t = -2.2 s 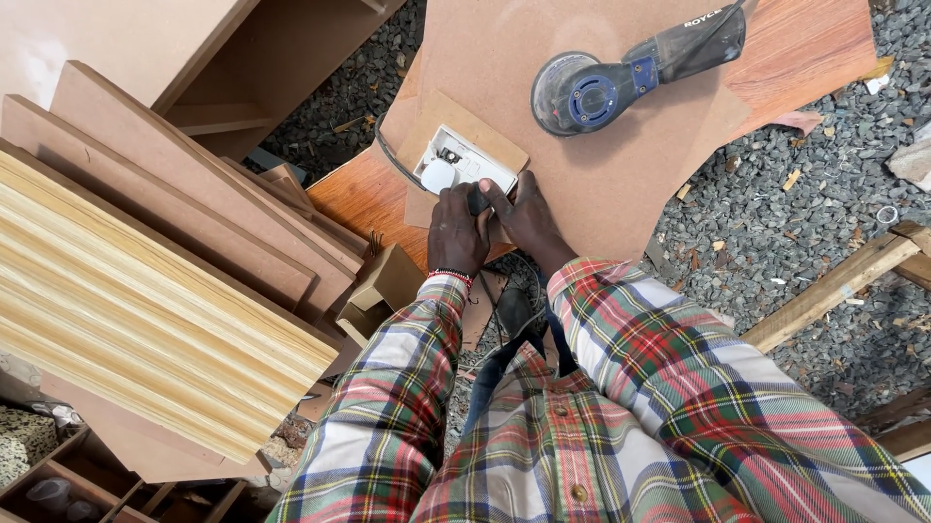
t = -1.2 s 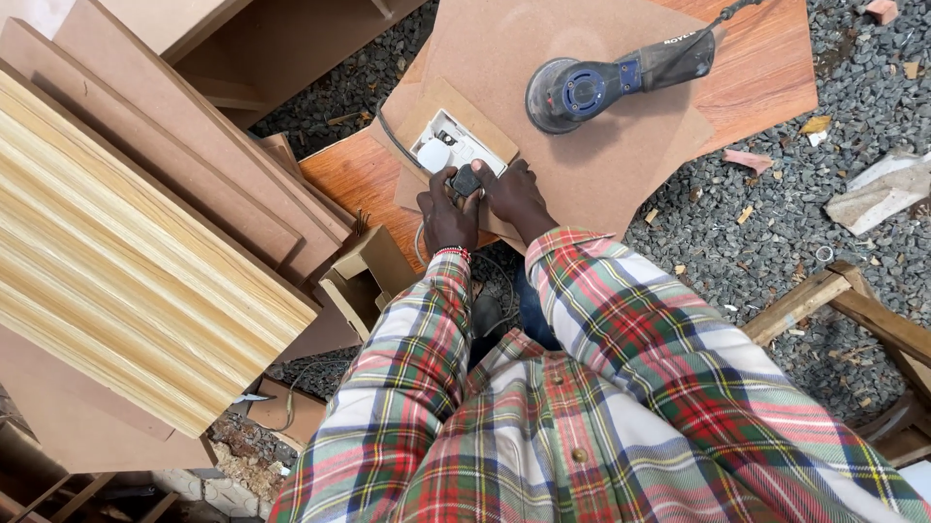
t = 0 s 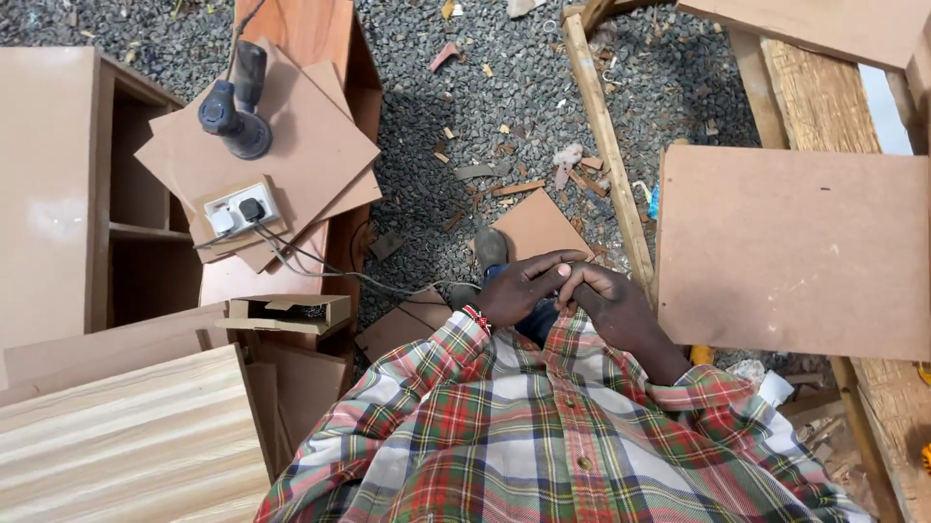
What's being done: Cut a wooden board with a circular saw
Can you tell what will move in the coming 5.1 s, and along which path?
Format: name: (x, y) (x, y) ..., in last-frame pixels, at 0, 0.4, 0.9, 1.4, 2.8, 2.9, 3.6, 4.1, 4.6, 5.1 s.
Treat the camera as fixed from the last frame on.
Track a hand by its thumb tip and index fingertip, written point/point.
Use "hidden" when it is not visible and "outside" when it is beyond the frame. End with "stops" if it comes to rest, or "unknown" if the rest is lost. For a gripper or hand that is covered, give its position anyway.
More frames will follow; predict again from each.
brown MDF board: (793, 250) (793, 250) (793, 250) (784, 234) (788, 266) (831, 270) (804, 261) (735, 255) (821, 261) (827, 246)
left hand: (562, 266)/(579, 250) (626, 321)/(635, 325) (587, 270)/(596, 264) (627, 236)/(596, 239) (646, 319)/(604, 308) (690, 295)/(637, 318) (660, 295)/(612, 315) (575, 318)/(578, 281) (675, 285)/(629, 329) (651, 274)/(638, 327)
right hand: (574, 280)/(558, 300) (698, 367)/(684, 381) outside outside outside outside outside outside outside outside

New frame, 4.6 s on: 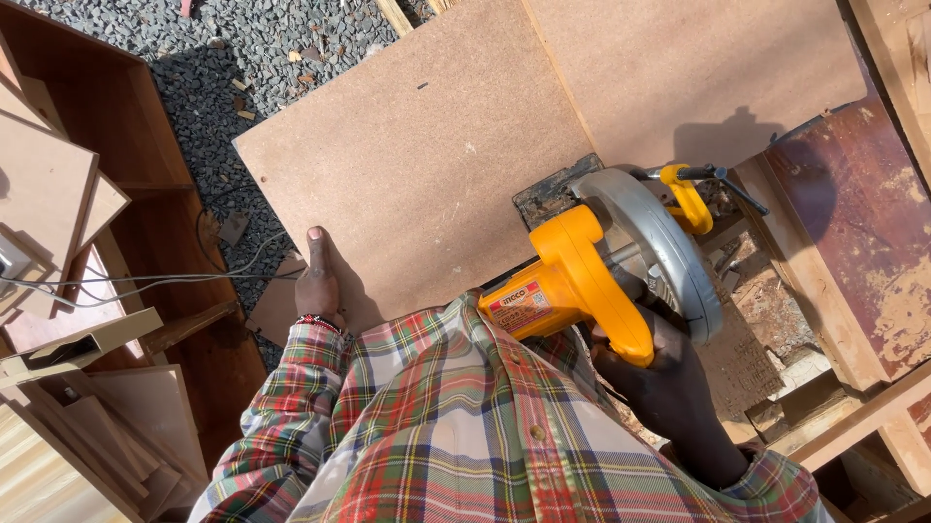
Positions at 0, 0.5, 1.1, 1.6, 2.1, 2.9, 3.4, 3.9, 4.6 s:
yellow circular saw: (599, 264) (586, 235) (568, 208) (554, 189) (523, 142) (473, 61) (447, 16) outside outside
brown MDF board: (417, 160) (404, 147) (416, 155) (409, 152) (414, 160) (417, 165) (409, 177) (419, 183) (423, 181)
left hand: (312, 230)/(344, 274) (298, 223)/(323, 277) (320, 239)/(317, 263) (311, 228)/(326, 276) (311, 233)/(340, 261) (316, 233)/(343, 257) (316, 232)/(341, 253) (336, 236)/(352, 257) (348, 233)/(358, 258)
right hand: (596, 351)/(597, 342) (583, 326)/(580, 307) (572, 294)/(573, 283) (561, 273)/(556, 269) (528, 215)/(526, 207) (473, 124)/(474, 117) (444, 72)/(445, 62) (414, 22)/(422, 14) (400, 6)/outside

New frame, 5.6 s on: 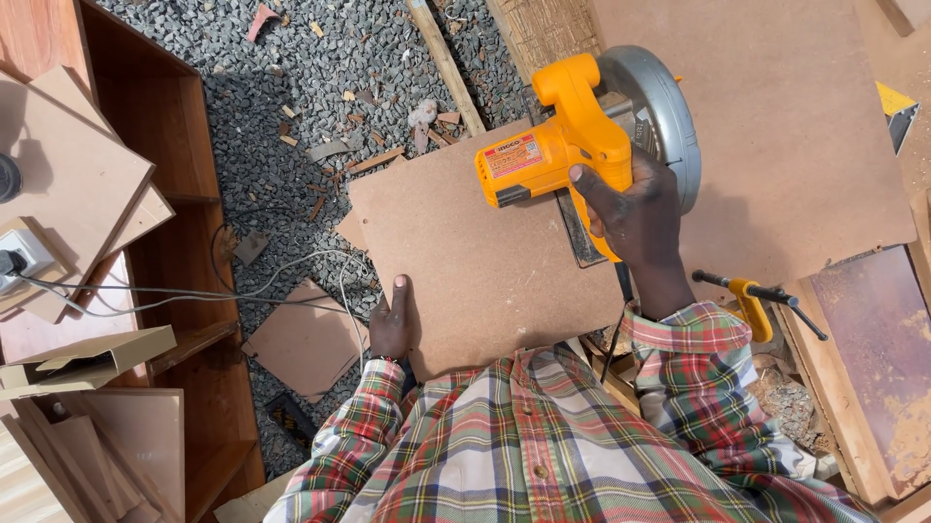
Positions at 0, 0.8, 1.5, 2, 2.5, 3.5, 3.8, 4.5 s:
yellow circular saw: (592, 138) (582, 110) (563, 82) (559, 66) (570, 307) (701, 429) (681, 417) (670, 379)
brown MDF board: (484, 250) (477, 258) (481, 259) (480, 254) (484, 229) (487, 221) (484, 221) (480, 226)
left hand: (402, 285)/(412, 300) (378, 246)/(394, 270) (381, 244)/(395, 280) (386, 236)/(386, 286) (384, 233)/(399, 285) (389, 231)/(377, 267) (381, 231)/(379, 268) (380, 237)/(388, 268)
right hand: (577, 168)/(582, 159) (566, 155)/(568, 135) (550, 117)/(553, 96) (535, 95)/(538, 87) (596, 344)/(578, 322) (707, 496)/(693, 482) (675, 493)/(680, 456) (654, 452)/(670, 435)

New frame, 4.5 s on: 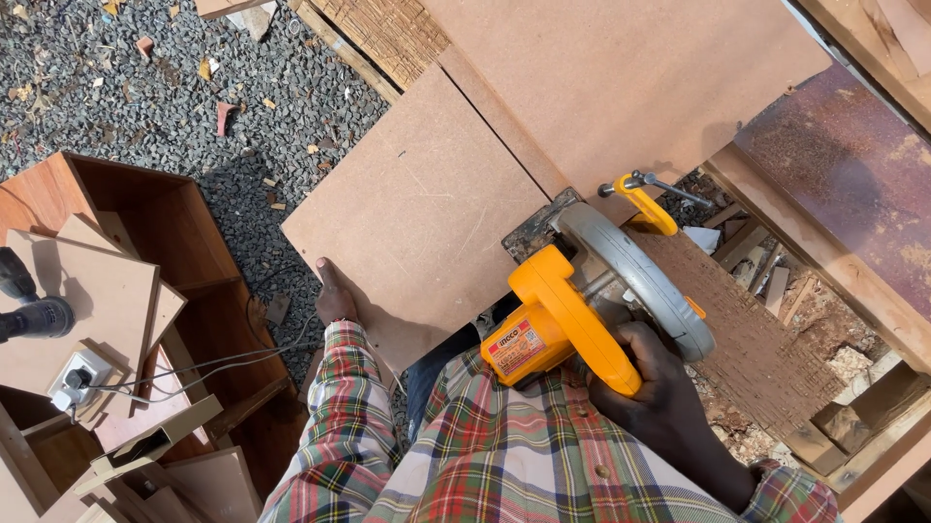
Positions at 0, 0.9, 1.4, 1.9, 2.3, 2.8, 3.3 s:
yellow circular saw: (589, 302) (518, 219) (448, 150) (395, 81) (440, 201) (584, 330) (779, 390)
brown MDF board: (419, 218) (413, 219) (408, 227) (411, 242) (407, 225) (408, 222) (391, 231)
left hand: (318, 259)/(351, 284) (315, 256)/(343, 285) (319, 261)/(341, 286) (331, 276)/(337, 274) (329, 271)/(326, 276) (318, 257)/(336, 291) (282, 259)/(280, 279)
right hand: (589, 380)/(604, 358) (512, 283)/(523, 253) (440, 209)/(451, 179) (389, 135)/(397, 105) (452, 245)/(445, 212) (607, 380)/(600, 362) (820, 415)/(803, 396)

